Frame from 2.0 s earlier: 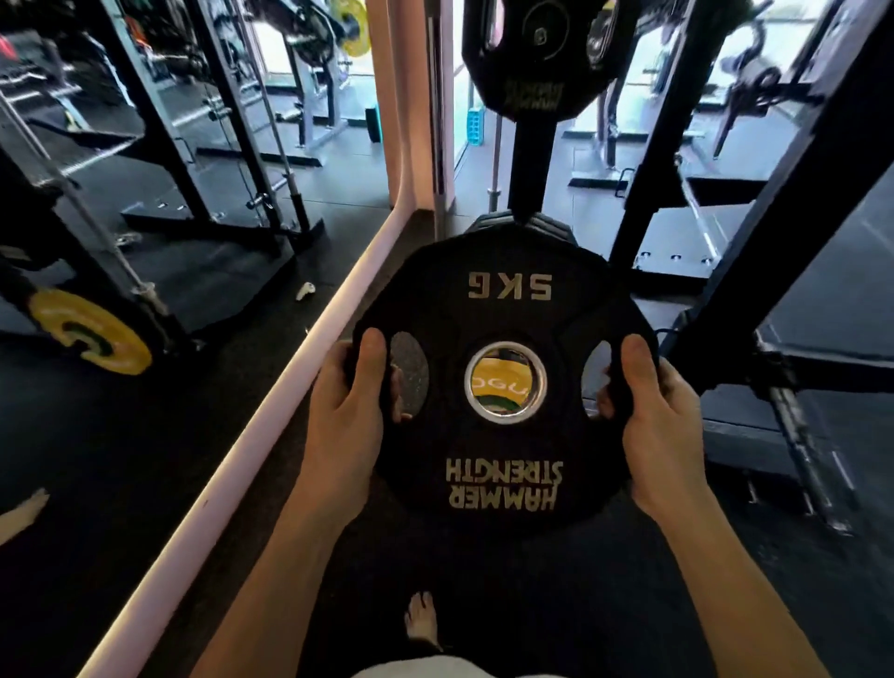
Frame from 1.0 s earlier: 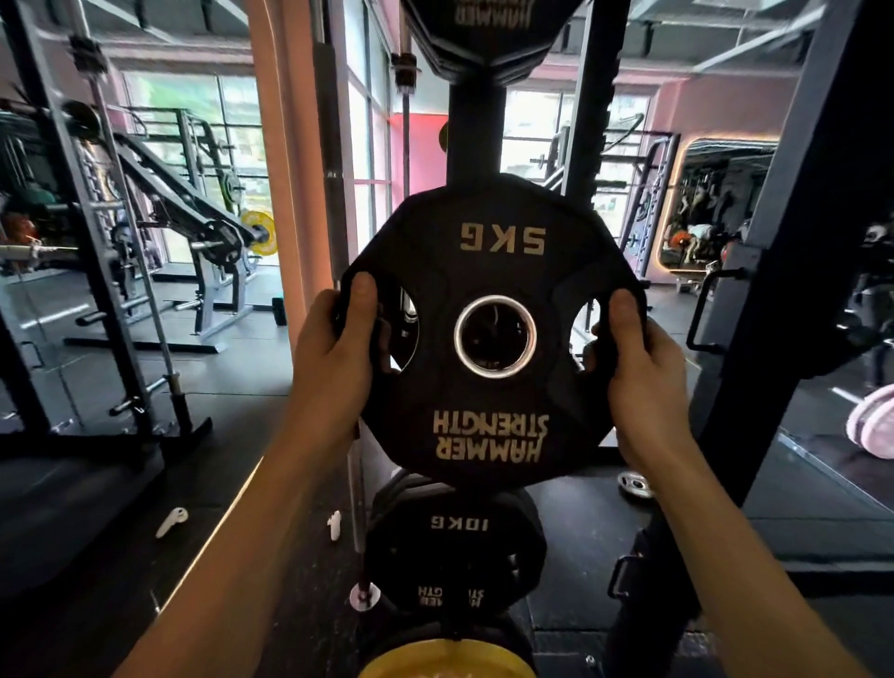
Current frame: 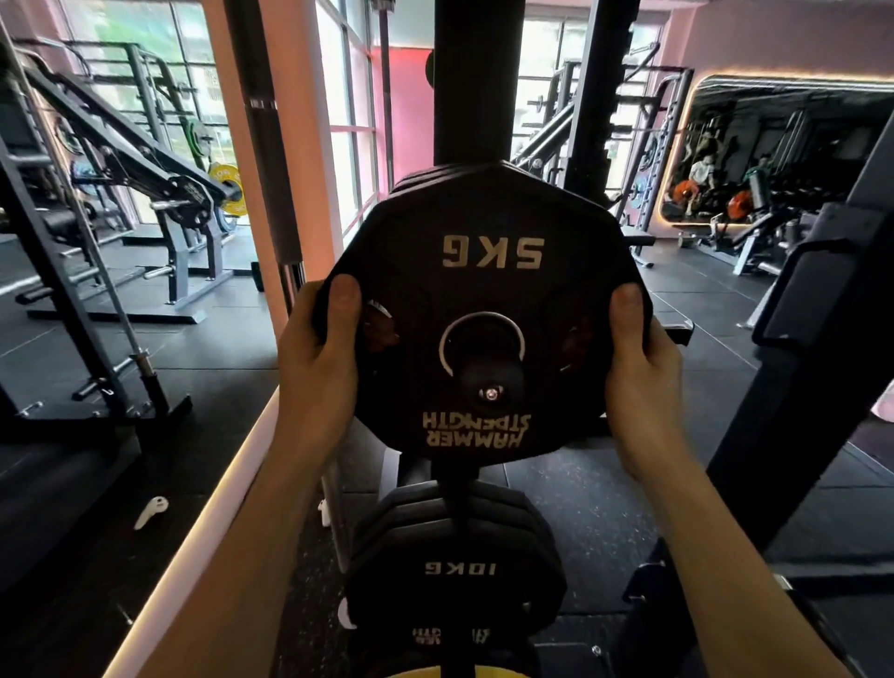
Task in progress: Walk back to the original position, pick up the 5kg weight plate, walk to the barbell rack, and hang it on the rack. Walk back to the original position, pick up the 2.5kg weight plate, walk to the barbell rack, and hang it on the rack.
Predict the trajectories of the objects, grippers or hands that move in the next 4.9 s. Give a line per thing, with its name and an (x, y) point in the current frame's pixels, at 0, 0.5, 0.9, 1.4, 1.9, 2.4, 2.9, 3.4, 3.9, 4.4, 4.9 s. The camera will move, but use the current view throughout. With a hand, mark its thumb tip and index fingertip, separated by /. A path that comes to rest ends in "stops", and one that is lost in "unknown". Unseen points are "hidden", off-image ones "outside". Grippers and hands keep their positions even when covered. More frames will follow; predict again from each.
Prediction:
black 5kg weight plate: (482, 335) (478, 301) (478, 301) hidden hidden hidden hidden hidden hidden hidden hidden
left hand: (345, 274)/(365, 279) (369, 417)/(347, 405) outside outside outside unknown
right hand: (623, 288)/(582, 309) (581, 416)/(589, 423) outside outside unknown

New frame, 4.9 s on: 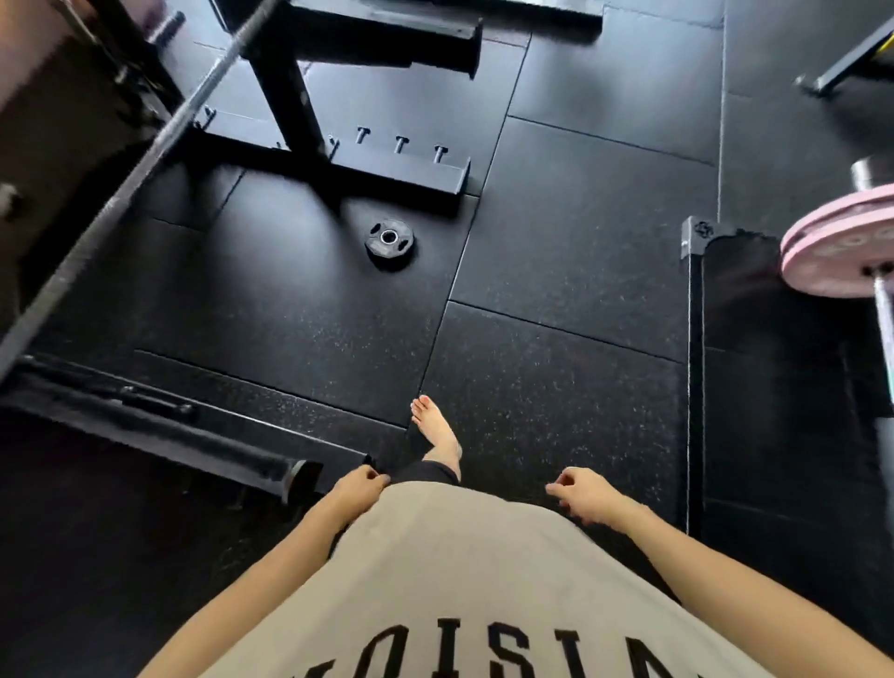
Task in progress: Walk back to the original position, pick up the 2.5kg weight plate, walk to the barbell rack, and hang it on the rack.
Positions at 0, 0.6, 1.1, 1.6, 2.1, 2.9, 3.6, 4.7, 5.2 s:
black 2.5kg weight plate: (390, 239) (390, 239) (390, 239) (390, 239) (391, 240) (368, 161) outside (444, 162) (552, 560)
left hand: (384, 468)/(377, 477) (351, 276)/(347, 287) (346, 202)/(343, 210) (356, 233)/(353, 242) (374, 229)/(369, 225) (344, 160)/(339, 161) outside (506, 204)/(485, 215) outside/(651, 670)
right hand: (547, 475)/(554, 483) (473, 227)/(481, 234) (438, 160)/(446, 161) (407, 227)/(411, 229) (406, 251)/(413, 256) (391, 154)/(396, 159) outside (354, 121)/(379, 120) (411, 541)/(434, 508)

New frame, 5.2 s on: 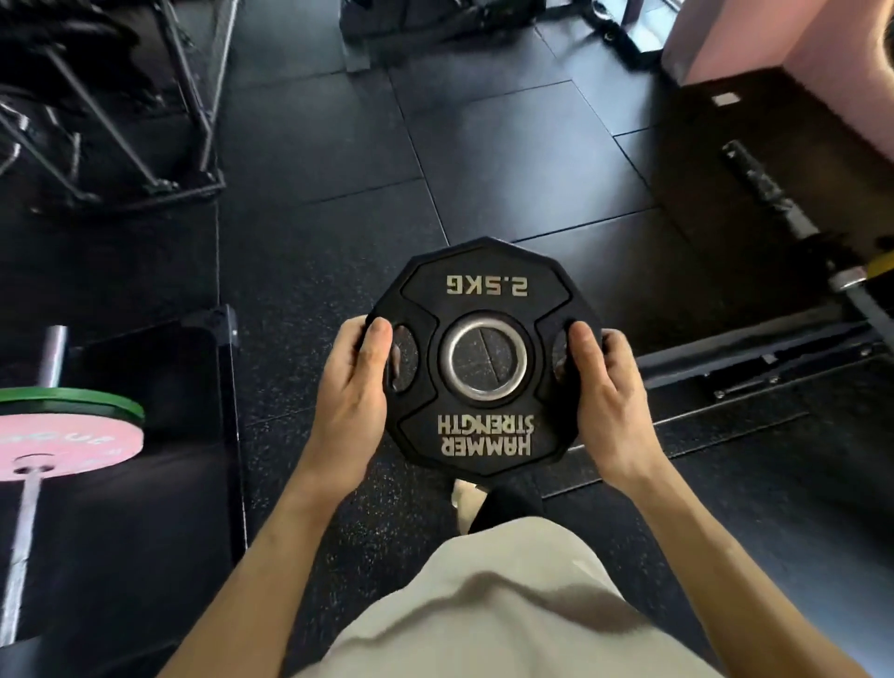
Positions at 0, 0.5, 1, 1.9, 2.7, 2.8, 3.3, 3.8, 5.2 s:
black 2.5kg weight plate: (483, 359) (470, 74) outside outside outside outside outside outside hidden
left hand: (382, 312)/(399, 341) (401, 53)/(409, 94) outside outside outside outside outside outside unknown
right hand: (575, 316)/(570, 346) (537, 69)/(532, 95) outside outside outside outside outside outside unknown

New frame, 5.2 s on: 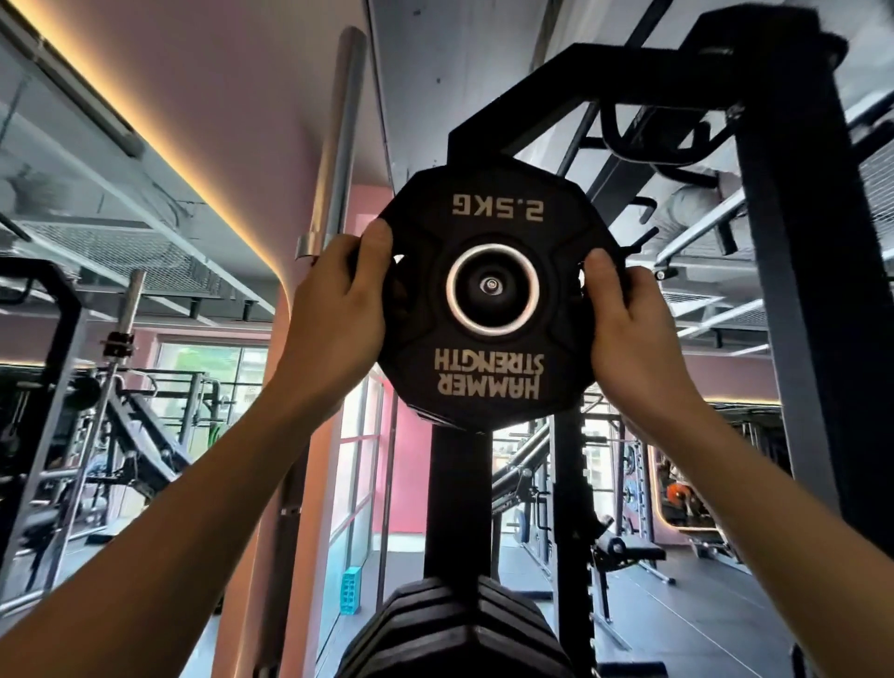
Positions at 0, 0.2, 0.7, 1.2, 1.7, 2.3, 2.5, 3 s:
black 5kg weight plate: (458, 660) (458, 660) (458, 660) (458, 660) (458, 660) outside outside outside
black 2.5kg weight plate: (492, 291) (487, 304) (485, 312) (485, 315) (482, 318) (479, 416) stops
left hand: (380, 219)/(397, 269) (389, 242)/(407, 288) (393, 253)/(402, 300) (432, 279)/(414, 308) (438, 317)/(415, 338) outside outside outside
right hand: (596, 248)/(579, 277) (575, 264)/(565, 296) (570, 278)/(557, 311) (522, 306)/(542, 337) (515, 326)/(534, 348) outside outside outside

